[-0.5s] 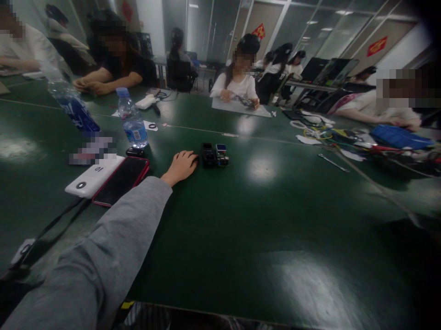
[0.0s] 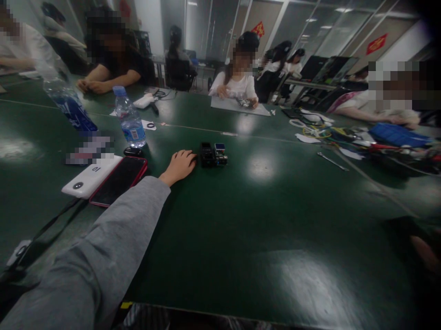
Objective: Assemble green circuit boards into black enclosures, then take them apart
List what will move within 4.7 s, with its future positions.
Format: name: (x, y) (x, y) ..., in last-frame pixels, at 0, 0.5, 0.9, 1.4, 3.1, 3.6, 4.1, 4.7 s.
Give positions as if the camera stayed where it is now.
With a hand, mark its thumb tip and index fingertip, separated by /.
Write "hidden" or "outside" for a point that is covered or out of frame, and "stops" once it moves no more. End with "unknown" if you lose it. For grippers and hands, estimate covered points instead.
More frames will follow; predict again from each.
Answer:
green circuit board with small screen: (220, 154) (220, 154) (220, 154) (221, 153) (329, 179) (357, 197) (413, 233) (413, 233)

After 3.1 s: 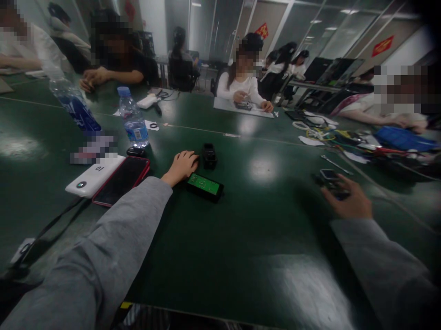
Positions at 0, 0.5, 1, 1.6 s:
green circuit board with small screen: (333, 183) (363, 203) (422, 241) (422, 241)

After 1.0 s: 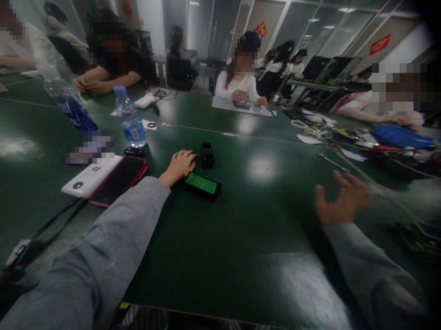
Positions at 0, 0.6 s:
right hand: (313, 186)/(325, 167) (219, 163)/(222, 157)

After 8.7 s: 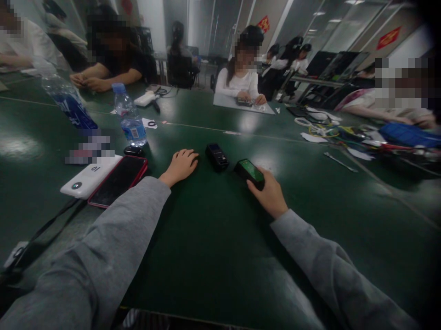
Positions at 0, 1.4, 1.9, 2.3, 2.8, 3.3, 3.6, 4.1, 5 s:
green circuit board with small screen: (251, 171) (249, 152) (244, 154) (240, 155) (243, 154) (234, 158) (235, 158) hidden hidden
black plastic enclosure: (217, 157) (217, 157) (209, 161) (213, 161) stops
black plastic enclosure: (249, 174) (246, 157) (243, 158) (239, 158) (242, 157) (238, 159) (242, 159) (241, 157) (244, 155)
left hand: (196, 161)/(198, 154) (195, 161)/(198, 155) (197, 161)/(199, 157) (203, 167)/(202, 163) (201, 165)/(199, 156) stops
right hand: (248, 180)/(255, 165) (241, 161)/(252, 145) (241, 163)/(250, 154) (238, 164)/(252, 151) (243, 164)/(251, 154) (241, 166)/(243, 155) (242, 163)/(254, 152) (242, 167)/(246, 152) (243, 166)/(245, 153)

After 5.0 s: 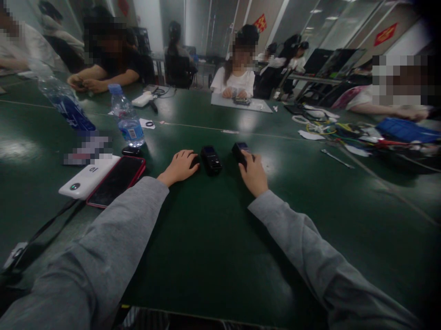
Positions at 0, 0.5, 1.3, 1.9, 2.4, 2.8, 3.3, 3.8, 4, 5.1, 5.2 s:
green circuit board with small screen: hidden hidden (240, 153) (243, 149) (258, 152) stops
black plastic enclosure: (211, 159) (211, 159) (211, 159) (211, 159) (211, 159) (209, 160) (229, 151) (227, 156) stops
black plastic enclosure: (242, 154) (242, 153) (253, 142) (232, 156) (246, 155) (247, 155) (247, 155) (241, 154) (244, 154) stops
right hand: (241, 165)/(243, 152) (241, 164)/(243, 151) (246, 158)/(253, 141) (233, 164)/(235, 155) (245, 159)/(251, 152) (206, 169)/(212, 152) (227, 158)/(233, 143) (237, 157)/(239, 145) (243, 163)/(242, 155) (244, 173)/(244, 158) (226, 177)/(222, 160)

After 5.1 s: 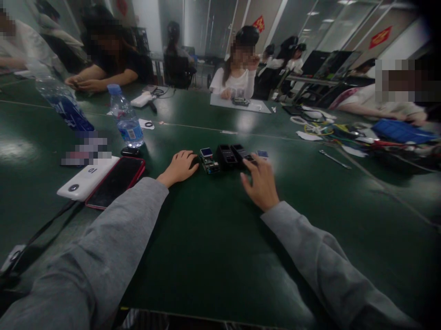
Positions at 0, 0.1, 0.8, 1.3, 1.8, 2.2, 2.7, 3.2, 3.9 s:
right hand: (243, 174)/(243, 158) (226, 177)/(222, 160) (222, 165)/(222, 151) (234, 160)/(235, 147) (238, 163)/(243, 147) (258, 169)/(257, 156) (259, 166)/(259, 151) (245, 170)/(245, 155) (264, 162)/(266, 152)

